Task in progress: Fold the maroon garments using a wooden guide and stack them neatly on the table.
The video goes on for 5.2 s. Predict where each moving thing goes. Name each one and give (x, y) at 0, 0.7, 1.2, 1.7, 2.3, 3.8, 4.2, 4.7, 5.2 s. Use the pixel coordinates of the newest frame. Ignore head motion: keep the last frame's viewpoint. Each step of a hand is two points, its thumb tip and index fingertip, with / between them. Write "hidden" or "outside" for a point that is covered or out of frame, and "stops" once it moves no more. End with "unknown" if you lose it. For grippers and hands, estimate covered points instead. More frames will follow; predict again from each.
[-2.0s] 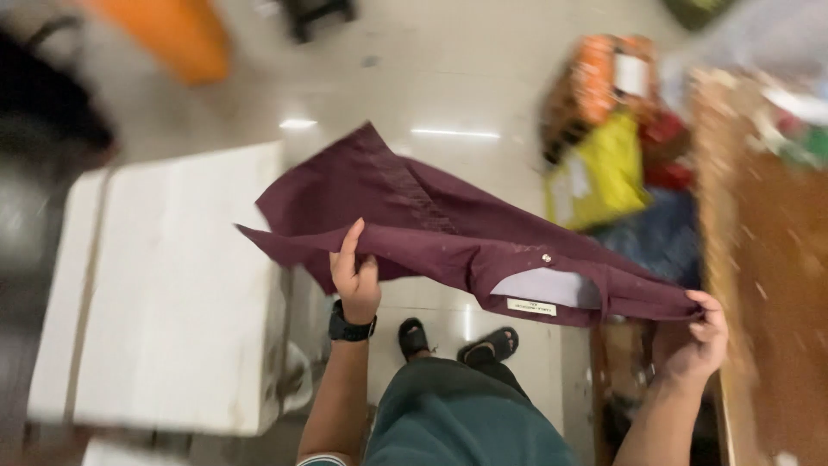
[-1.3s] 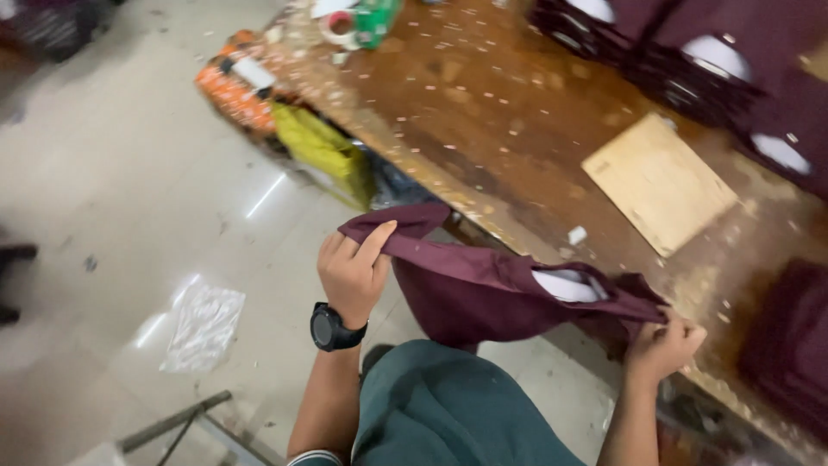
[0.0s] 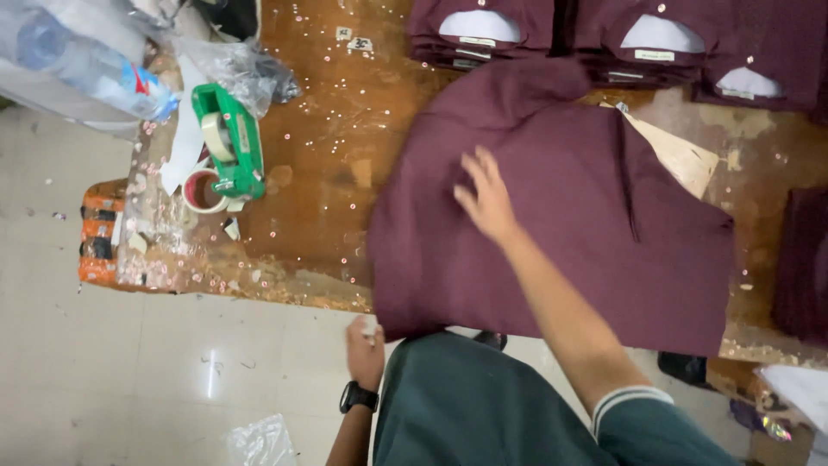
maroon shirt: (543, 227) (530, 236) (516, 225) (505, 228) (505, 231) (500, 225) (500, 228) (500, 230) (489, 227)
left hand: (377, 328)/(360, 318) (438, 207)/(430, 184) (462, 195)/(454, 175) (585, 205)/(582, 180) (588, 205)/(584, 179) (595, 208)/(592, 181) stops
right hand: (457, 190)/(464, 158) (637, 236)/(654, 229) (687, 193)/(723, 173) (656, 212)/(675, 195) (658, 215)/(678, 196) (665, 216)/(683, 199) (665, 215)/(684, 198) (716, 216)/(732, 201) (711, 217)/(712, 215)

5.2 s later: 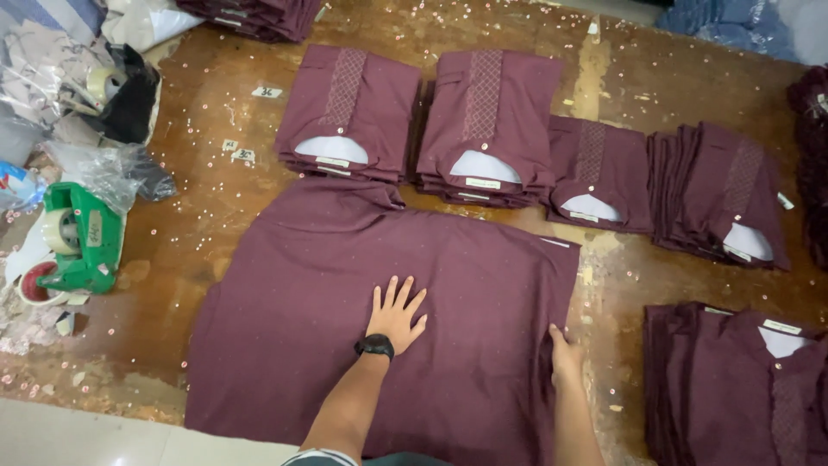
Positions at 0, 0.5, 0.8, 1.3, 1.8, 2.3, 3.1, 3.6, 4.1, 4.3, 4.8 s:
maroon shirt: (386, 324) (386, 324) (398, 328) (400, 327) (428, 306) (429, 307) (429, 307) (424, 310) (411, 340) (417, 352) (426, 302)
wooden folding board: hidden hidden (615, 297) (643, 290) (376, 337) (275, 326) (268, 321) stops
left hand: (423, 318)/(424, 290) (425, 317)/(424, 291) (426, 318)/(424, 291) (421, 320)/(418, 290) (208, 392)/(200, 376) (160, 378)/(161, 360) (158, 416)/(166, 415) outside/(235, 465) outside outside (254, 296)/(225, 281)
right hand: (552, 326)/(557, 325) (544, 329)/(553, 333) (619, 325)/(633, 328) (718, 360)/(729, 370) (420, 380)/(423, 380) (317, 373)/(328, 362) outside (458, 449)/(444, 433) outside outside (558, 389)/(575, 386)

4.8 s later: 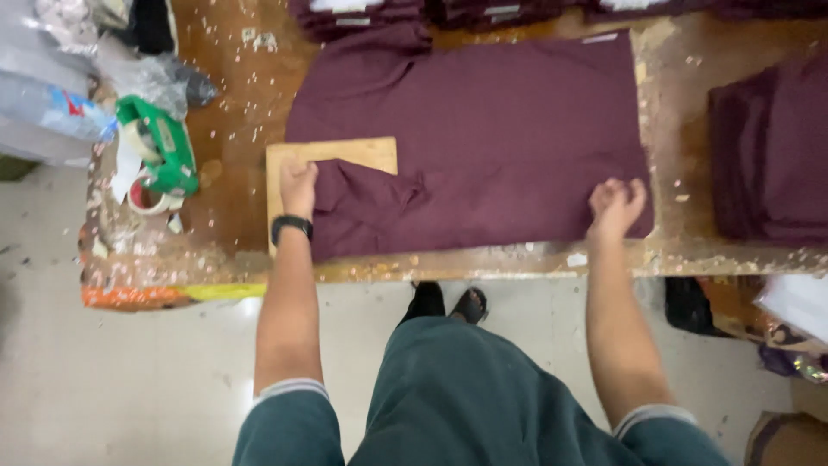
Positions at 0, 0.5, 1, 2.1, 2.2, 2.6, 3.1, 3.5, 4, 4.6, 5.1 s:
maroon shirt: (472, 155) (467, 162) (462, 165) (456, 179) (460, 184) (470, 197) (465, 192) (472, 194) (463, 195) (463, 206) (431, 203)
left hand: (314, 162)/(286, 157) (392, 212)/(391, 188) (355, 154)/(349, 146) (290, 118)/(290, 122) (295, 165)/(281, 178) (307, 208)/(294, 204) (304, 202)/(296, 193) (302, 205)/(305, 208) (305, 228)/(296, 208) (420, 206)/(419, 189) (613, 253)/(610, 214)
right hand: (619, 184)/(636, 180) (501, 225)/(510, 201) (560, 203)/(580, 188) (579, 85)/(581, 76) (589, 123)/(594, 119) (610, 230)/(618, 216) (446, 176)/(442, 164) (402, 157)/(411, 151) (409, 205)/(411, 203) (571, 154)/(582, 128) (618, 151)/(625, 125)

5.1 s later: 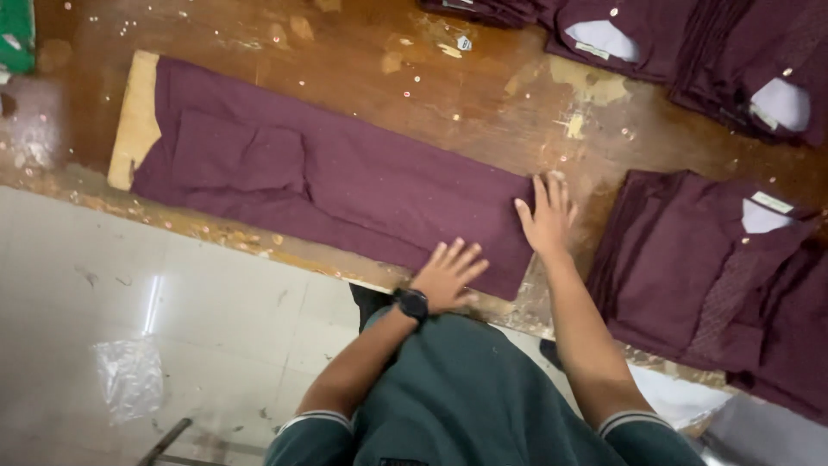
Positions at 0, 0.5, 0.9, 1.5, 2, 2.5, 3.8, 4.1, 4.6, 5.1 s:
maroon shirt: (336, 179) (341, 190) (346, 201) (323, 204) (308, 196) (206, 175) (253, 171) (265, 179) (270, 173) (269, 173)
wooden folding board: (136, 120) (136, 120) (136, 120) (136, 120) (136, 120) (136, 120) (333, 227) (344, 227) (343, 222) (346, 231)
left hand: (476, 300)/(487, 262) (497, 298)/(510, 268) (495, 277)/(486, 271) (356, 260)/(335, 257) (411, 289)/(395, 259) (168, 204)/(214, 212) (262, 270)/(253, 251) (256, 257)/(245, 249) (263, 250)/(259, 246) (258, 252)/(260, 252)
right hand: (518, 202)/(536, 177) (530, 197)/(537, 186) (494, 183)/(492, 165) (465, 227)/(441, 213) (446, 221)/(437, 221) (162, 142)/(180, 135) (346, 156)/(318, 149) (360, 169)/(350, 153) (360, 181)/(366, 159) (362, 176)/(369, 155)

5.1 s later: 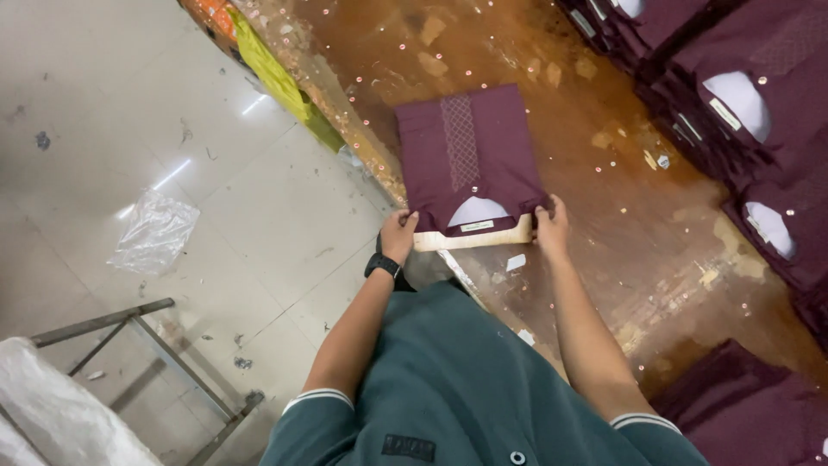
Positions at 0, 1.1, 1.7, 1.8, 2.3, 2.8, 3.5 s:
left hand: (417, 212)/(408, 212) (429, 210)/(429, 205) (423, 216)/(419, 215) (427, 215)/(423, 214) (426, 216)/(423, 214) (433, 225)/(430, 223) (422, 222)/(420, 246)
right hand: (537, 208)/(549, 197) (530, 179)/(534, 178) (523, 186)/(525, 186) (523, 191)/(526, 187) (521, 189)/(522, 185) (523, 186)/(522, 182) (528, 187)/(526, 187)

